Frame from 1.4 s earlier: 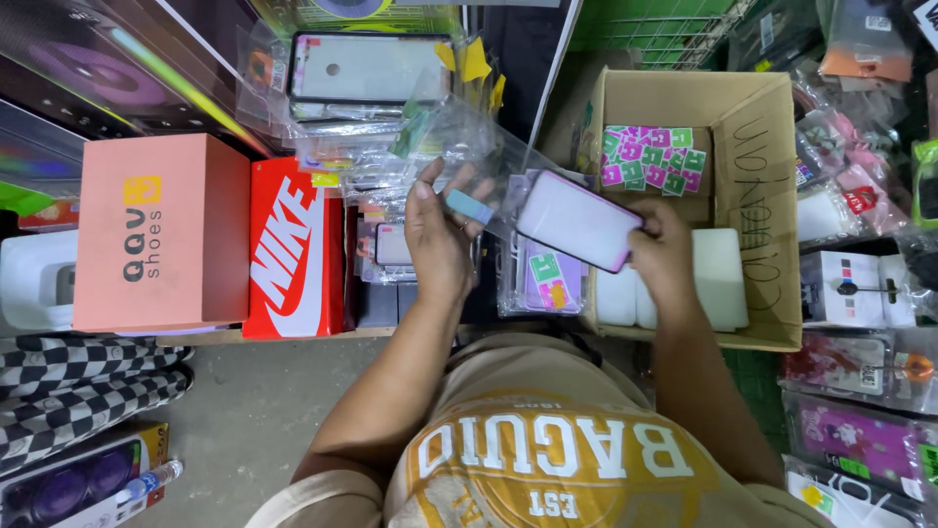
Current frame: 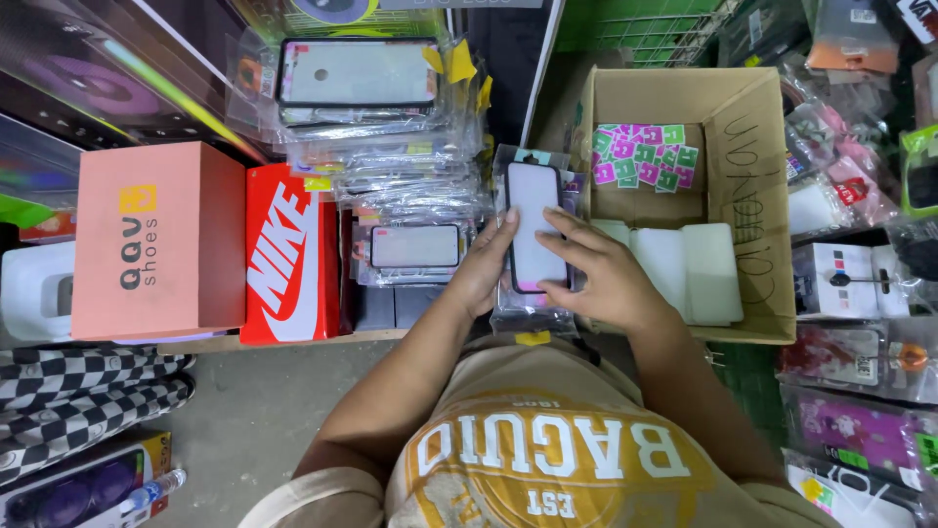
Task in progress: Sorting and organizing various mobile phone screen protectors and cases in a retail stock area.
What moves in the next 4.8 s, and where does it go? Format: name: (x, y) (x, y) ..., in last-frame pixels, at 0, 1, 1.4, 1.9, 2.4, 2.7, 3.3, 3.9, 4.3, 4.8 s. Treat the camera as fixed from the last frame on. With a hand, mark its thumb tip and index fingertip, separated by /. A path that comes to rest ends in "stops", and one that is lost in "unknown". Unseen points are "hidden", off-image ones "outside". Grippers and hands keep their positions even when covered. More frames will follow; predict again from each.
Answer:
pink phone case with black rim: (536, 227) (607, 230) (597, 224) (610, 225) (608, 230) (607, 217) (516, 238) (416, 264) (413, 253) (414, 248)
clear plastic sleeve with green header: (533, 235) (604, 241) (598, 237) (612, 238) (611, 243) (609, 229) (514, 240) (411, 265) (408, 254) (409, 250)
white foam insert with pink mark: (536, 226) (681, 272) (626, 288) (609, 288) stops
green and pink wipe packet pair: hidden (594, 253) (586, 248) (600, 258) (659, 161) (639, 158) stops
left hand: (511, 212)/(529, 209) (592, 250)/(598, 222) (583, 247)/(586, 223) (600, 251)/(600, 219) (599, 254)/(600, 224) (606, 242)/(598, 208) (480, 242)/(473, 232) (397, 272)/(394, 270) (416, 264)/(423, 265) (418, 256)/(424, 260)
right hand: (545, 288)/(540, 239) (704, 230)/(693, 212) (626, 238)/(625, 221) (623, 269)/(632, 235) (683, 187)/(679, 184) (633, 227)/(628, 207) (580, 250)/(573, 236) (464, 264)/(465, 255) (455, 264)/(454, 250) (455, 261)/(458, 245)

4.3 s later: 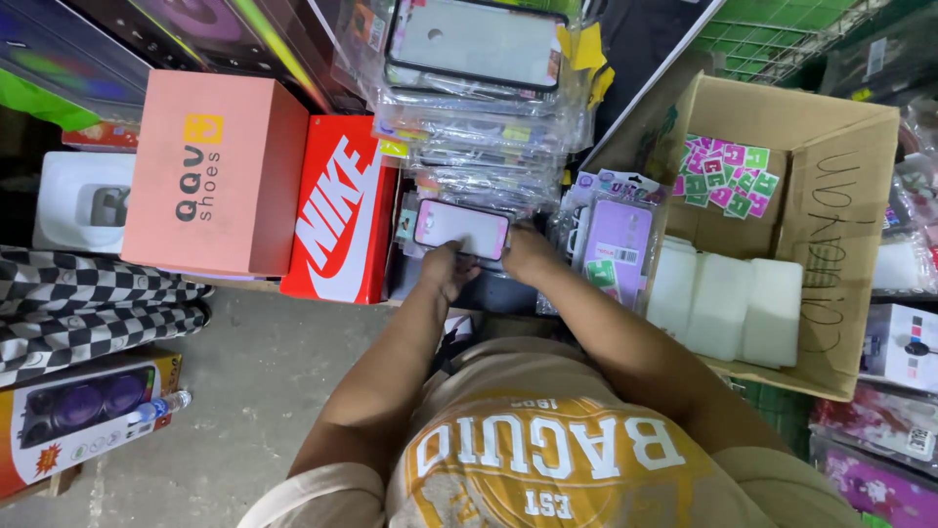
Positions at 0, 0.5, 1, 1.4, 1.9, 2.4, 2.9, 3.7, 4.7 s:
purple phone case: (616, 254) (616, 254) (606, 255) (603, 264) (607, 204) (617, 181) (614, 171) (613, 173) (581, 153)
clear plastic sleeve with barcode label: (616, 243) (616, 243) (605, 244) (605, 252) (609, 197) (619, 172) (617, 162) (615, 162) (576, 136)
green and pink wipe packet pair: (601, 279) (601, 279) (600, 287) (599, 293) (604, 243) (611, 226) (607, 217) (611, 221) (603, 199)
left hand: (459, 241)/(465, 243) (464, 234)/(467, 238) (528, 235)/(534, 230) (580, 264)/(571, 242) (576, 215)/(568, 190) (599, 216)/(604, 197) (600, 218)/(601, 187) (602, 240)/(604, 188) (594, 199)/(584, 174)
right hand: (503, 249)/(504, 234) (504, 246)/(508, 230) (554, 228)/(560, 191) (631, 255)/(652, 218) (630, 247)/(643, 225) (644, 238)/(656, 220) (616, 254)/(621, 234) (614, 250)/(628, 243) (619, 247)/(624, 226)

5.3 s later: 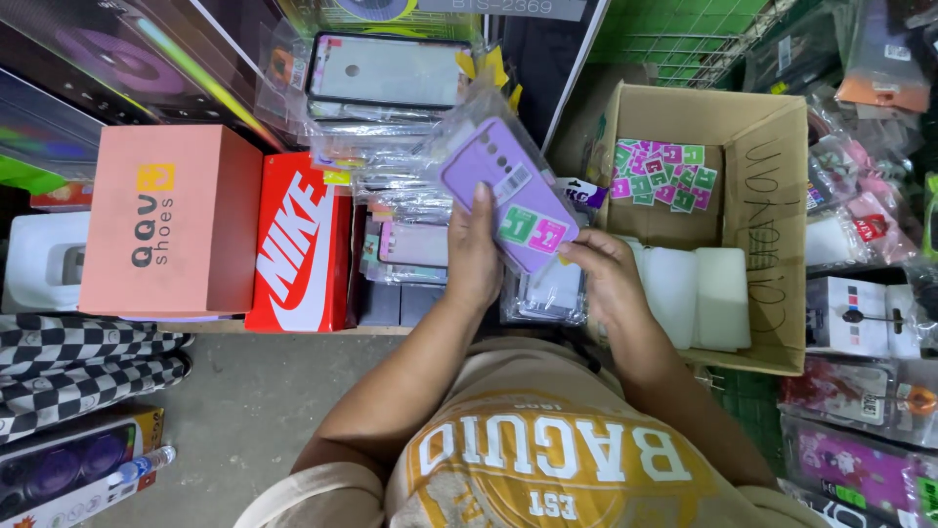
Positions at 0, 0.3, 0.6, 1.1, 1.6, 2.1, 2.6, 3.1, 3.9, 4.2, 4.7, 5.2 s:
purple phone case: (509, 197) (536, 210) (554, 219) (721, 181) (593, 216) (621, 250) (658, 253) (673, 276) (464, 261) (427, 263) (419, 249) (430, 253)
clear plastic sleeve with barcode label: (497, 176) (511, 194) (493, 187) (518, 203) (582, 208) (621, 257) (656, 260) (665, 262) (454, 260) (419, 263) (416, 249) (426, 252)
green and pink wipe packet pair: (532, 230) (561, 233) (581, 238) (734, 216) (607, 241) (663, 233) (645, 189) stops
left hand: (479, 188)/(497, 171) (467, 195)/(486, 181) (443, 199)/(471, 178) (476, 212)/(497, 198) (525, 217)/(583, 213) (599, 254)/(606, 250) (636, 260)/(638, 256) (645, 259)/(644, 244) (433, 264)/(432, 252) (423, 277)/(425, 275) (426, 264)/(429, 265) (429, 256)/(438, 257)
right hand: (566, 247)/(562, 240) (597, 238)/(594, 236) (616, 239)/(611, 233) (755, 234)/(777, 209) (623, 262)/(633, 223) (696, 228)/(706, 227) (675, 254)/(673, 238) (677, 272)/(688, 253) (515, 266)/(506, 235) (477, 256)/(464, 240) (446, 285)/(432, 258) (453, 298)/(437, 266)

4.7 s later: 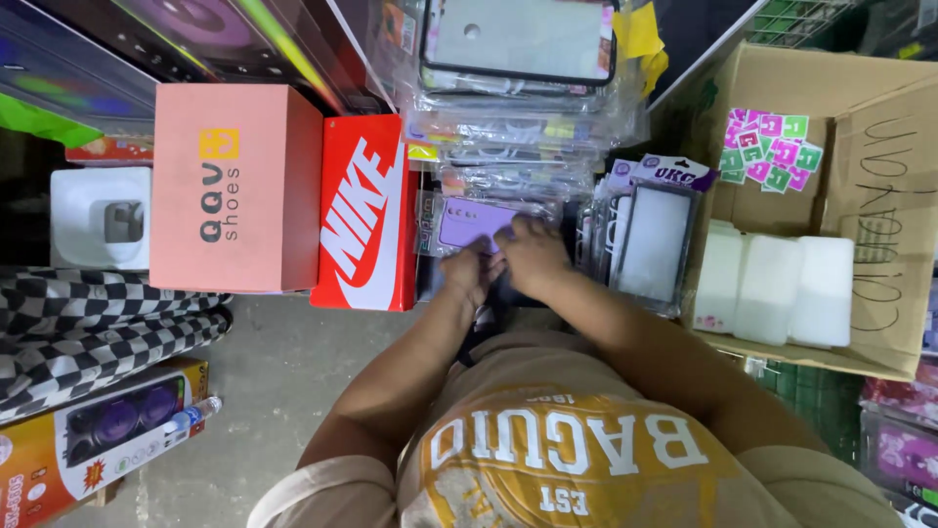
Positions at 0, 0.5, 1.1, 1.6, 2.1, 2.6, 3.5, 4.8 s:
navy phone case: (652, 243) (652, 243) (652, 243) (651, 237) (695, 161) (702, 136) (747, 170) (724, 216)
clear plastic sleeve with purple header: (655, 233) (655, 233) (655, 233) (654, 226) (696, 149) (682, 122) (737, 157) (699, 205)
plain white foam insert: (652, 243) (652, 243) (652, 243) (651, 237) (695, 163) (702, 138) (747, 172) (725, 217)
left hand: (485, 240)/(487, 241) (491, 232)/(497, 232) (554, 227)/(562, 227) (622, 240)/(620, 227) (654, 189)/(652, 160) (659, 172)/(645, 140) (714, 204)/(692, 172) (612, 192)/(618, 177)
right hand: (515, 265)/(501, 235) (520, 278)/(502, 243) (598, 231)/(603, 201) (664, 246)/(679, 219) (698, 225)/(696, 216) (711, 222)/(710, 212) (766, 235)/(756, 229) (766, 249)/(761, 241)

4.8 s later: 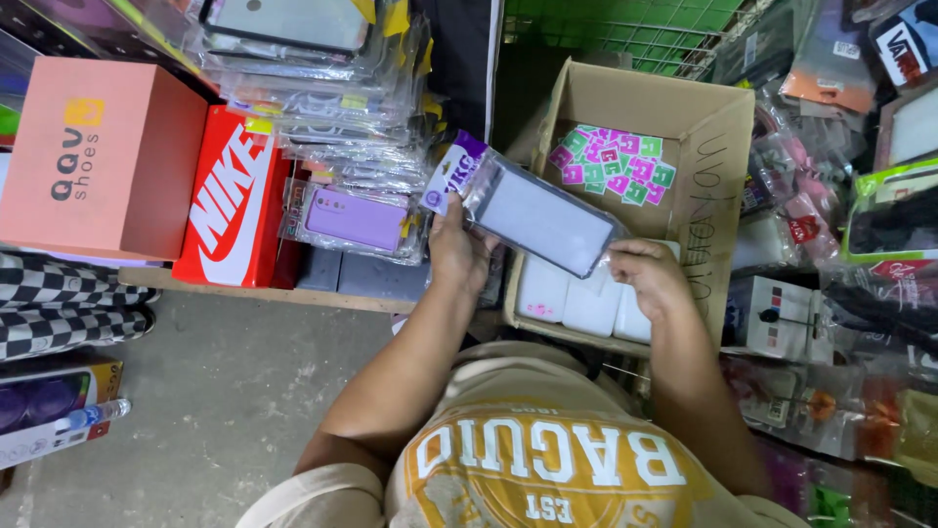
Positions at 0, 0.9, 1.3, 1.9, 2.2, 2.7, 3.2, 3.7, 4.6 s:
navy phone case: (542, 219) (660, 190) (533, 220) (547, 258) (558, 255) (557, 246) (578, 253) (592, 250) (448, 226)
clear plastic sleeve with purple header: (520, 208) (481, 218) (516, 200) (545, 242) (555, 240) (556, 234) (579, 241) (592, 238) (433, 222)
plain white foam insert: (542, 220) (660, 190) (532, 220) (551, 266) (560, 254) (670, 206) (652, 291) stops
left hand: (450, 195)/(461, 183) (453, 216)/(473, 204) (520, 218)/(512, 196) (545, 251)/(545, 232) (546, 253)/(547, 231) (544, 256)/(543, 222) (562, 254)/(564, 218) (574, 256)/(574, 225) (426, 241)/(420, 224)
right hand: (610, 256)/(609, 250) (719, 242)/(719, 243) (603, 265)/(597, 268) (563, 246)/(575, 211) (579, 214)/(589, 204) (715, 178)/(725, 166) (677, 251)/(674, 241) (659, 259)/(675, 230) (500, 255)/(497, 221)

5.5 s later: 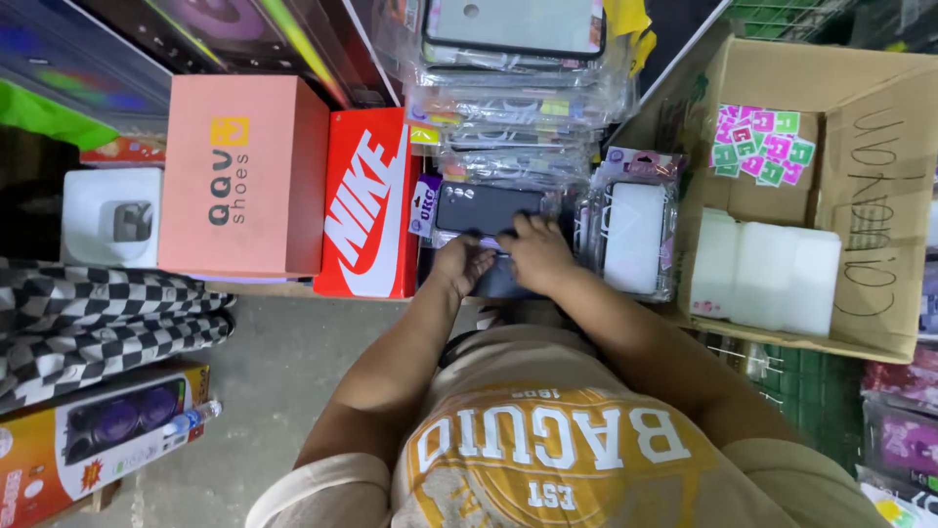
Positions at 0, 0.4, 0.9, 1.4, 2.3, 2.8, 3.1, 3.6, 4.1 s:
black phone case with white insert: (633, 238) (633, 238) (641, 225) (652, 202) (760, 146) (731, 142) (720, 149) (716, 181) (833, 178)
clear plastic sleeve with pink header: (635, 226) (635, 226) (641, 214) (649, 192) (755, 128) (720, 125) (708, 134) (706, 151) (662, 163)
left hand: (476, 238)/(482, 239) (486, 234)/(494, 237) (587, 232)/(589, 225) (617, 233)/(620, 204) (728, 167)/(715, 148) (725, 170)/(699, 138) (731, 182)/(703, 143) (627, 162)/(641, 135) (625, 166)/(636, 152)
right hand: (515, 265)/(502, 239) (525, 266)/(514, 237) (641, 216)/(670, 177) (666, 220)/(685, 179) (793, 233)/(802, 227) (762, 221)/(772, 207) (753, 213)/(751, 201) (779, 212)/(781, 207) (885, 216)/(900, 192)

